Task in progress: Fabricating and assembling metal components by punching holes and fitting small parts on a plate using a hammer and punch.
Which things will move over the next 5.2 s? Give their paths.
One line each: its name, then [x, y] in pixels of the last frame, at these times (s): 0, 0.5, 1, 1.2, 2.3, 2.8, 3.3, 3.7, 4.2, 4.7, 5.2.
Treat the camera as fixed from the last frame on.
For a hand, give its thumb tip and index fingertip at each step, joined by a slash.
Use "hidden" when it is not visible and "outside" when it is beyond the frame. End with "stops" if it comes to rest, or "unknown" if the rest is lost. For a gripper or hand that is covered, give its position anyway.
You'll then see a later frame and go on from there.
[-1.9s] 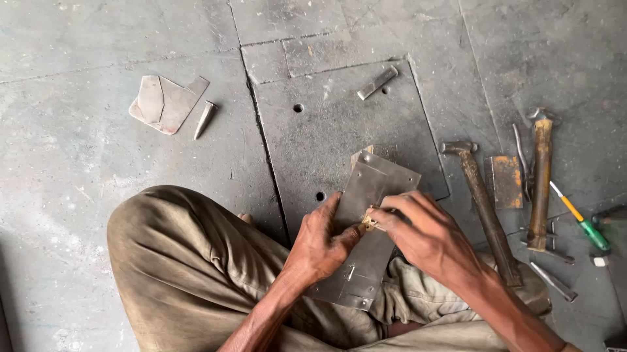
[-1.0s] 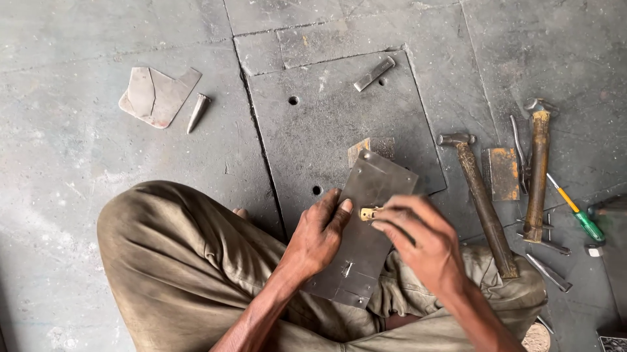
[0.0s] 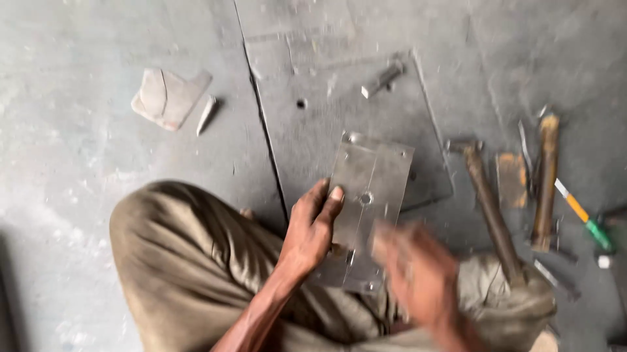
rectangular steel plate with holes: [362, 213] [358, 217] [364, 229] [364, 226] [366, 211] [356, 204] [367, 193] stops
small brass fitting: [338, 251] [353, 260] [367, 209] [371, 208] [367, 189] [358, 181] [369, 171] stops
short tapered steel punch: [206, 114] [206, 114] [206, 114] [206, 114] [182, 113] [354, 100] [373, 114] [374, 113] [372, 115] [378, 114] [383, 116]
ball-peen hammer with dark handle: [487, 205] [487, 205] [487, 205] [487, 205] [487, 205] [487, 205] [487, 205] [487, 205] [487, 205] [487, 205] [467, 173]
left hand: [337, 190]/[327, 180] [334, 190]/[326, 184] [350, 200]/[349, 203] [348, 198]/[343, 192] [212, 106]/[187, 115] [366, 105]/[366, 95] [375, 132]/[370, 127] [378, 130]/[366, 134] [374, 131]/[356, 141] [379, 132]/[371, 132] [380, 138]/[374, 131]
right hand: [369, 262]/[366, 252] [351, 281]/[346, 255] [382, 217]/[382, 198] [371, 222]/[374, 209] [396, 211]/[395, 205] [381, 201]/[381, 194] [370, 186]/[377, 173] [371, 190]/[380, 165] [371, 185]/[374, 164] [372, 187]/[375, 165] [460, 169]/[486, 142]

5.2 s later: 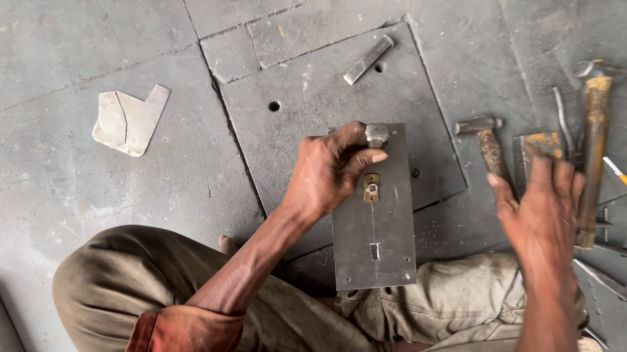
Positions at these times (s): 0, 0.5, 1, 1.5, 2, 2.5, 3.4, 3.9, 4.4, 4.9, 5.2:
rectangular steel plate with holes: [372, 208] [372, 208] [372, 208] [389, 180] [395, 166] [395, 167] [395, 167] [395, 167] [395, 167] [395, 167] [416, 172]
small brass fitting: [371, 188] [371, 188] [371, 188] [407, 169] [415, 169] stops
short tapered steel punch: [376, 141] [376, 152] [378, 143] [368, 120] [392, 144] [393, 139] [396, 136] [395, 138] [399, 146] [386, 136] [461, 294]
ball-peen hammer with dark handle: [502, 181] outside [588, 228] [528, 255] [528, 255] [513, 234] [599, 214] [587, 215] outside [460, 254] [439, 316]
left hand: [380, 158]/[373, 148] [376, 162]/[368, 151] [377, 154]/[371, 144] [360, 119]/[368, 89] [392, 153]/[385, 150] [397, 153]/[385, 151] [395, 152]/[391, 144] [391, 153]/[388, 142] [396, 161]/[398, 144] [388, 148]/[388, 137] [439, 245]/[440, 154]
right hand: [493, 177]/[528, 144] [598, 248]/[580, 244] [457, 179]/[459, 152] [454, 184]/[451, 177] [443, 203]/[442, 196] [497, 224]/[526, 195] [572, 261]/[593, 249] [559, 268]/[575, 254] outside [470, 305]/[491, 256] [516, 262]/[457, 227]

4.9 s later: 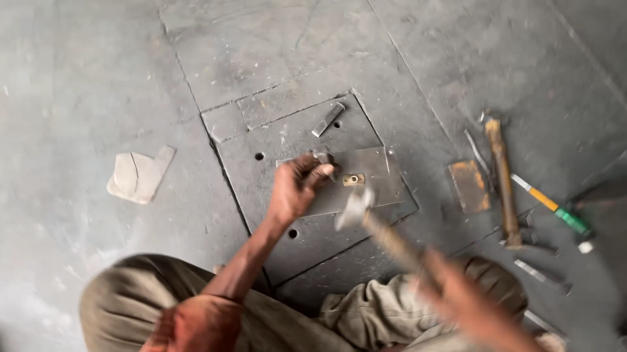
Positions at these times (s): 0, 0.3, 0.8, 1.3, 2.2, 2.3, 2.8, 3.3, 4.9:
rectangular steel plate with holes: [341, 183] [347, 181] [331, 160] [224, 100] [298, 177] [299, 172] [261, 152] [331, 157] [260, 167]
short tapered steel punch: [325, 162] [408, 281] [417, 231] [454, 194] stops
ball-peen hammer with dark handle: [397, 244] [395, 304] stops
small steel anvil block: hidden hidden [324, 192] [318, 179] [330, 182] stops
long thin steel rod punch: [542, 323] [542, 323] [542, 323] [542, 323] [542, 323] [542, 323] [542, 323] hidden [545, 292]
left hand: [329, 171]/[328, 164] [375, 233]/[360, 166] [325, 150]/[326, 145] [184, 106]/[194, 105] [279, 166]/[272, 148] [310, 198]/[292, 140] [291, 185]/[306, 124] [331, 202]/[338, 127] unknown
right hand: [416, 288]/[426, 247] [435, 240]/[394, 228] [406, 216]/[402, 216] [315, 199]/[329, 168] [471, 176]/[489, 174] [521, 279]/[529, 275] [560, 265]/[566, 253] [399, 170]/[395, 157] [537, 303]/[537, 283]

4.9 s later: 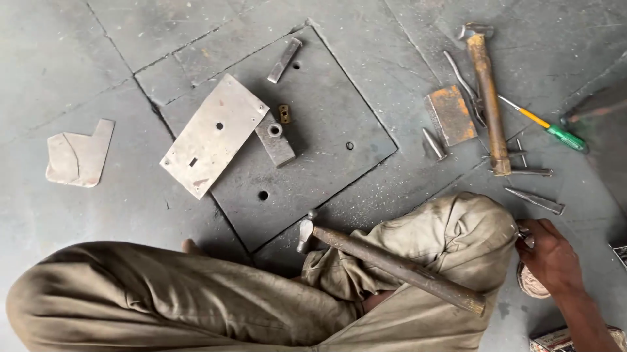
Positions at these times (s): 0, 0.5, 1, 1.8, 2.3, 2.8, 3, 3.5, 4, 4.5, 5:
rectangular steel plate with holes: [215, 136] [215, 136] [215, 136] [223, 127] [246, 124] [258, 141] [257, 141] [262, 147] [258, 140] stops
small brass fitting: [284, 113] [284, 113] [284, 113] [274, 92] hidden hidden hidden hidden hidden hidden hidden
ball-peen hammer with dark handle: [392, 266] [392, 266] [392, 266] [392, 266] [392, 266] [339, 249] [365, 205] [433, 138] [328, 129] [305, 139] [304, 136]
long thin steel rod punch: [524, 236] [530, 214] [544, 167] outside stops
right hand: [518, 244]/[519, 223] [517, 233]/[516, 214] [516, 162]/[512, 139] [251, 109]/[252, 96] [276, 143]/[285, 133] [335, 264]/[331, 224] [371, 221]/[368, 187] [387, 156]/[380, 147] [344, 150]/[338, 117] [327, 155]/[313, 127] [326, 157]/[313, 126]

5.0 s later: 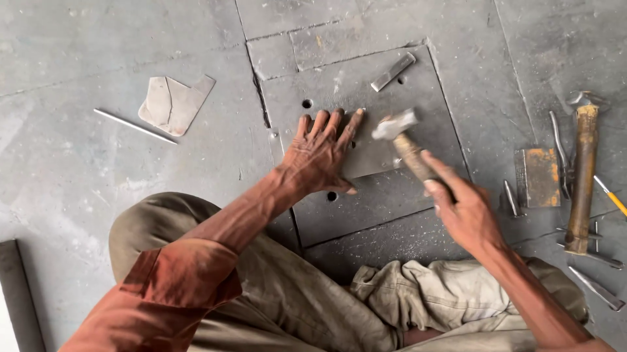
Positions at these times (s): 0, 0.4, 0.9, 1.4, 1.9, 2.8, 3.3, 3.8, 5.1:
ball-peen hammer with dark handle: [419, 164] [448, 165] [426, 155] [412, 172] [423, 169] [431, 162] [411, 174] [433, 177] [422, 168]
left hand: [350, 204]/[358, 112] [352, 204]/[363, 113] [345, 193]/[365, 112] [346, 198]/[364, 120] [341, 198]/[363, 119] [341, 207]/[366, 129] [339, 198]/[365, 123] stops
right hand: [429, 189]/[426, 156] [452, 187]/[456, 153] [431, 182]/[428, 149] [425, 186]/[423, 158] [429, 190]/[431, 164] [436, 195]/[436, 166] [425, 194]/[419, 167] [436, 198]/[440, 173] [431, 193]/[428, 169]

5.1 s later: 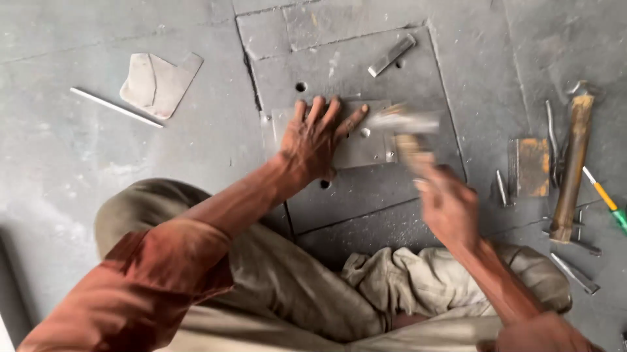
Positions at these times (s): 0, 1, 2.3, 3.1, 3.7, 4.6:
rectangular steel plate with holes: [333, 137] [344, 151] [340, 149] [333, 151] stops
ball-peen hammer with dark handle: [418, 161] [429, 155] [410, 156] [508, 167] outside [415, 261]
long thin steel rod punch: [117, 108] [117, 108] [366, 101] [387, 127] [388, 136] [372, 130]
left hand: [332, 187]/[363, 110] [256, 96]/[242, 84] [365, 108]/[367, 108] [381, 145]/[376, 134] [372, 145]/[381, 138] [358, 145]/[376, 127]
right hand: [425, 187]/[424, 163] [401, 164]/[417, 147] [384, 158]/[396, 147] [491, 164]/[466, 145] [495, 232]/[512, 216] [411, 98]/[399, 79]

